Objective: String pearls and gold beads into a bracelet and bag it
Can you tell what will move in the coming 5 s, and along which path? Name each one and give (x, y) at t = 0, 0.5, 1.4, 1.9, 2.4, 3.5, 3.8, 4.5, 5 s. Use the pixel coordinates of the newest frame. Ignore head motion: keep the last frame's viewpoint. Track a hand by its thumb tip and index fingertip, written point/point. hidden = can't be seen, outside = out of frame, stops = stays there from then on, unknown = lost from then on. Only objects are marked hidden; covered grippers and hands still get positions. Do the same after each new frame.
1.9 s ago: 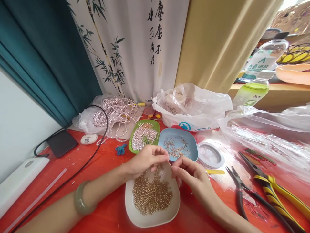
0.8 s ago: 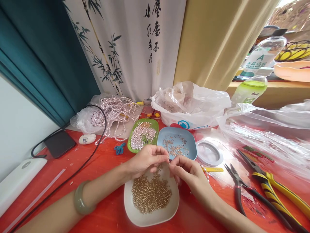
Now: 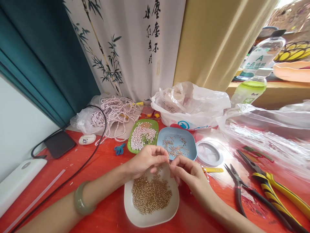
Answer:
left hand: (171, 158)/(168, 159) (170, 158)/(168, 157) (153, 144)/(154, 146) (167, 156)/(167, 155) (167, 158)/(165, 155) (167, 162)/(166, 154) (156, 166)/(161, 169) (158, 174)/(158, 182) (156, 172)/(157, 178)
right hand: (169, 165)/(174, 175) (168, 162)/(171, 172) (166, 163)/(167, 168) (169, 164)/(171, 171) (170, 166)/(172, 171) (168, 163)/(170, 170) stops

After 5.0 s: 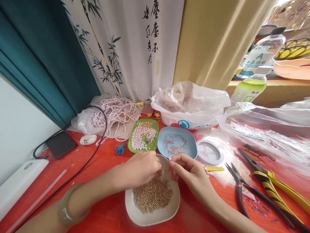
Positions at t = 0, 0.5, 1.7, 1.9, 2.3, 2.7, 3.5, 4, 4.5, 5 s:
left hand: (157, 171)/(158, 177) (159, 174)/(161, 177) (168, 160)/(167, 158) (168, 161)/(166, 156) (145, 139)/(146, 139) (145, 142)/(145, 142) (166, 157)/(165, 155) (167, 159)/(167, 156) (166, 161)/(168, 160) (167, 160)/(169, 162)
right hand: (169, 161)/(171, 168) (170, 161)/(171, 168) (167, 166)/(169, 174) (167, 165)/(169, 173) (166, 164)/(169, 171) (166, 165)/(169, 172) (168, 165)/(170, 173) (167, 166)/(169, 174) (166, 167)/(169, 175) (168, 167)/(168, 171)

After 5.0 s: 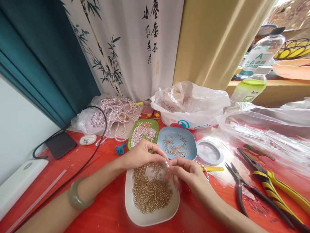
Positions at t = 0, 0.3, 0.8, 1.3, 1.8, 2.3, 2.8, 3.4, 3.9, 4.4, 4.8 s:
pearl and gold bead strand: (204, 169) (204, 169) (204, 170) (185, 180) (185, 181) (185, 186) (186, 186) (205, 169) (205, 169) (205, 169) (185, 184)
left hand: (167, 160)/(169, 162) (170, 161)/(171, 162) (167, 154)/(169, 157) (159, 175)/(163, 180) (159, 172)/(161, 177) (167, 155)/(165, 153) (167, 153)/(167, 154) (168, 157)/(167, 157) (167, 158)/(167, 159) (168, 158)/(169, 157) (168, 158)/(170, 158)
right hand: (168, 167)/(168, 171) (169, 164)/(166, 169) (168, 163)/(167, 172) (172, 156)/(175, 168) (172, 158)/(175, 171) (174, 168)/(174, 177) (175, 167)/(175, 178) (171, 166)/(173, 178) (171, 167)/(172, 177) (171, 165)/(172, 177) (172, 164)/(170, 171)

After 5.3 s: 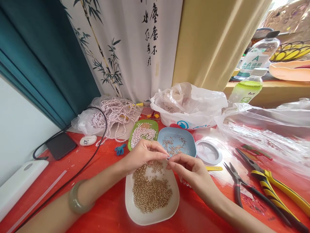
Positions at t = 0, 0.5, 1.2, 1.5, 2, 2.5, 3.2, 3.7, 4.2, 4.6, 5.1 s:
pearl and gold bead strand: (185, 182) (187, 178) (193, 172) (174, 143) (169, 140) (165, 140) (168, 141) (171, 142) (173, 140) (176, 139) (177, 139)
left hand: (168, 157)/(169, 157) (175, 167)/(180, 160) (187, 141)/(184, 144) (158, 122)/(156, 121) (152, 119)/(151, 120) (150, 117)/(147, 119) (149, 120)/(148, 121) (150, 120)/(149, 121) (151, 120)/(149, 122) (155, 122)/(153, 124) (156, 123)/(154, 126)
right hand: (170, 163)/(168, 169) (176, 155)/(175, 161) (188, 143)/(175, 154) (181, 151)/(175, 158) (179, 153)/(174, 157) (179, 153)/(174, 157) (185, 158)/(178, 157) (186, 154)/(188, 163) (189, 152)/(189, 160) (192, 150)/(194, 158) (193, 146)/(196, 158)

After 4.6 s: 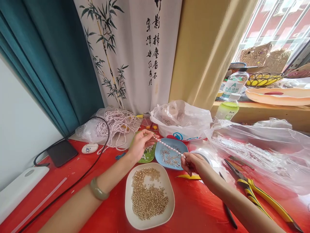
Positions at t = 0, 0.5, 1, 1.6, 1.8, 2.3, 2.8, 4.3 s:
pearl and gold bead strand: (171, 148) (173, 148) (172, 149) (172, 149) (171, 149) (172, 150) (172, 151) (173, 157)
left hand: (153, 133)/(152, 135) (154, 134)/(152, 136) (156, 135)/(153, 137) (158, 136)/(154, 138) (158, 137)/(155, 139) (160, 138)/(156, 139) (160, 138)/(157, 140) (166, 143)/(161, 145)
right hand: (185, 158)/(186, 165) (185, 154)/(187, 165) (184, 155)/(188, 164) (184, 156)/(183, 165) (184, 157)/(187, 166) (184, 157)/(187, 165) (183, 157)/(182, 164) (179, 160)/(181, 169)

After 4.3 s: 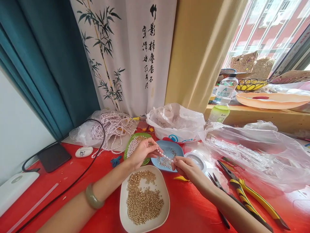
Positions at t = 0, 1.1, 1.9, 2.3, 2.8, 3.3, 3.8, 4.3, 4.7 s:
pearl and gold bead strand: (168, 159) (169, 160) (169, 162) (170, 163) (170, 165) (170, 162) stops
left hand: (161, 145)/(156, 147) (163, 147)/(158, 150) (166, 151)/(161, 153) (168, 152)/(163, 155) (168, 153)/(163, 155) (169, 153)/(164, 155) (171, 155)/(166, 157) (171, 157)/(166, 159) (172, 158)/(167, 160)
right hand: (174, 161)/(176, 171) (176, 165)/(177, 172) (175, 165)/(175, 172) (175, 167)/(175, 174) (176, 167)/(176, 175) (174, 165)/(171, 172) (175, 166)/(173, 173) (174, 163)/(167, 171) (171, 162)/(169, 175)

